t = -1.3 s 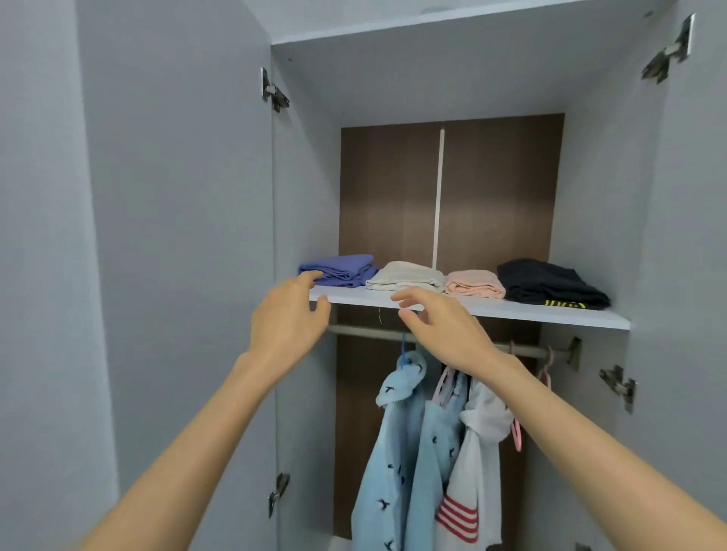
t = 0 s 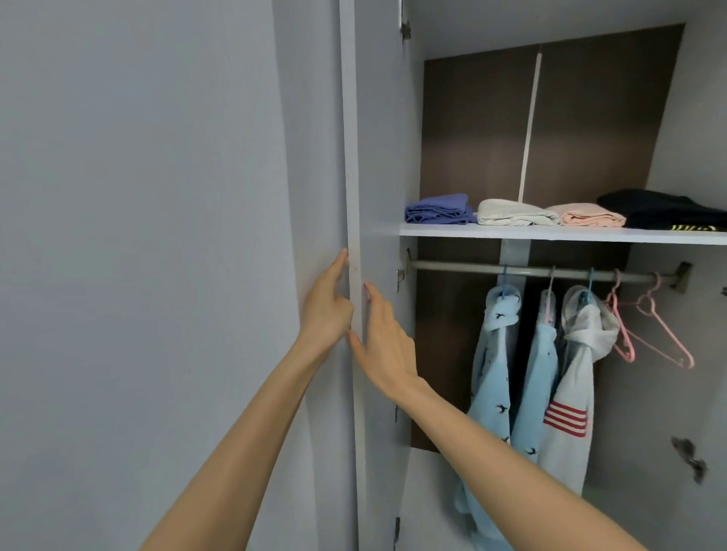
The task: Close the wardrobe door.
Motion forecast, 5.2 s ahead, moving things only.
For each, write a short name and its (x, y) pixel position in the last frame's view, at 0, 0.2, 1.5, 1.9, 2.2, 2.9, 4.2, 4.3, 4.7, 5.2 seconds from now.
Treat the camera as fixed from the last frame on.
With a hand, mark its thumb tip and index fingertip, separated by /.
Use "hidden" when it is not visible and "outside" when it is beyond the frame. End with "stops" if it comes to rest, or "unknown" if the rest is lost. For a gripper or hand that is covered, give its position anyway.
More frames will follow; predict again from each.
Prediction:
plain light gray wardrobe door: (376, 273) (378, 273) (465, 271) (458, 290) (453, 282) (449, 268) (443, 298) stops
light gray wardrobe door with black handle: (707, 500) (707, 500) (707, 500) (707, 500) (707, 500) (707, 500) outside outside outside outside
left hand: (334, 302)/(341, 251) (339, 302)/(346, 253) (513, 289)/(547, 243) (508, 288)/(544, 244) (512, 281)/(540, 239) (516, 269)/(538, 235) outside outside outside outside
right hand: (348, 328)/(368, 279) (349, 324)/(372, 276) (553, 300)/(561, 270) (557, 287)/(556, 274) (553, 281)/(549, 270) (565, 280)/(561, 272) outside outside outside outside

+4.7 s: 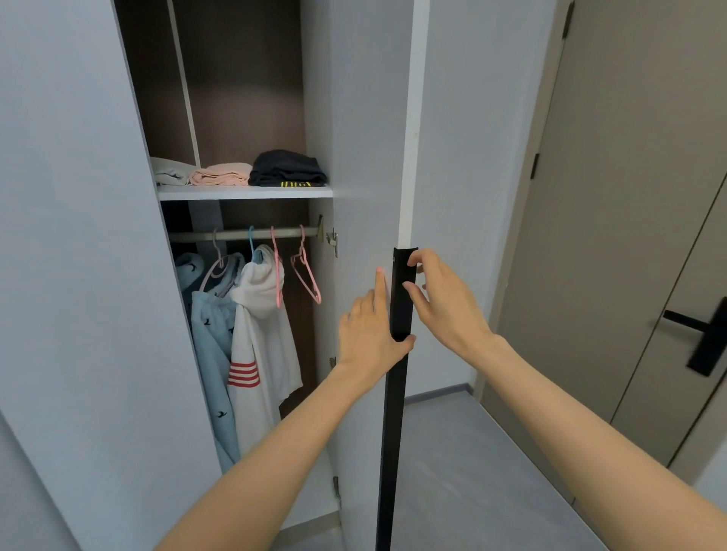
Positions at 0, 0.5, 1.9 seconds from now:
light gray wardrobe door with black handle: (373, 273) (324, 289) (286, 242)
left hand: (415, 328)/(373, 264) (329, 341)/(304, 279) (179, 275)/(127, 235)
right hand: (408, 281)/(409, 262) (316, 281)/(315, 271) (161, 230)/(168, 231)

